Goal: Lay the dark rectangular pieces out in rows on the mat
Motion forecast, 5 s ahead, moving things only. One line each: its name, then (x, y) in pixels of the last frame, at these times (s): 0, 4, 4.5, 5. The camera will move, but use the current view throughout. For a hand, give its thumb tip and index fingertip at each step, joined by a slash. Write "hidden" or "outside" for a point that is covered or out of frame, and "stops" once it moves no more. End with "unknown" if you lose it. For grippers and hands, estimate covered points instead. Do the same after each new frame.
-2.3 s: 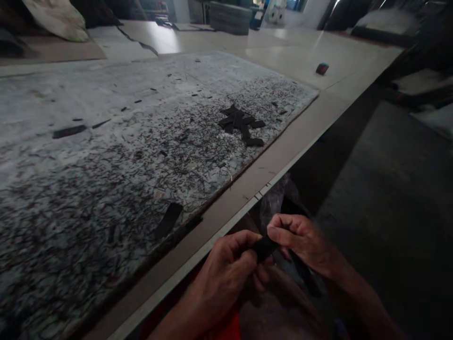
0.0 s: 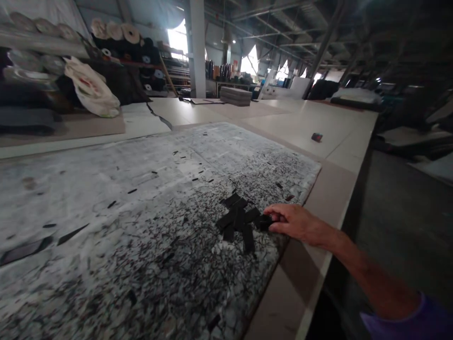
bunch of dark rectangular pieces: (237, 219) (246, 234) (248, 237) (235, 329)
right hand: (272, 228)/(265, 219) (252, 247)/(245, 235) (249, 251)/(251, 243) (240, 337)/(235, 338)

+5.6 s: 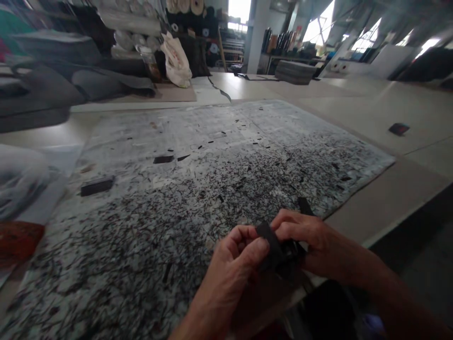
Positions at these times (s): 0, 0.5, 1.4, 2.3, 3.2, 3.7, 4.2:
bunch of dark rectangular pieces: (279, 248) (273, 253) (272, 268) (273, 252) (282, 259) outside hidden
left hand: (266, 241)/(263, 245) (265, 250)/(260, 260) (279, 272)/(280, 276) (251, 242)/(264, 226) (255, 241)/(260, 256) unknown
right hand: (288, 254)/(275, 255) (286, 268)/(281, 263) (284, 289)/(280, 280) (270, 258)/(278, 254) unknown

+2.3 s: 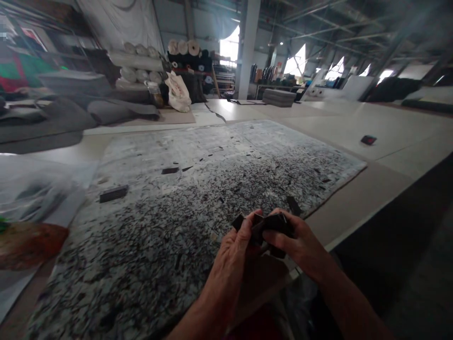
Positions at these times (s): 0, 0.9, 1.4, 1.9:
bunch of dark rectangular pieces: (265, 230) (271, 232) (438, 316) hidden
left hand: (247, 219)/(258, 213) (250, 220)/(255, 233) unknown

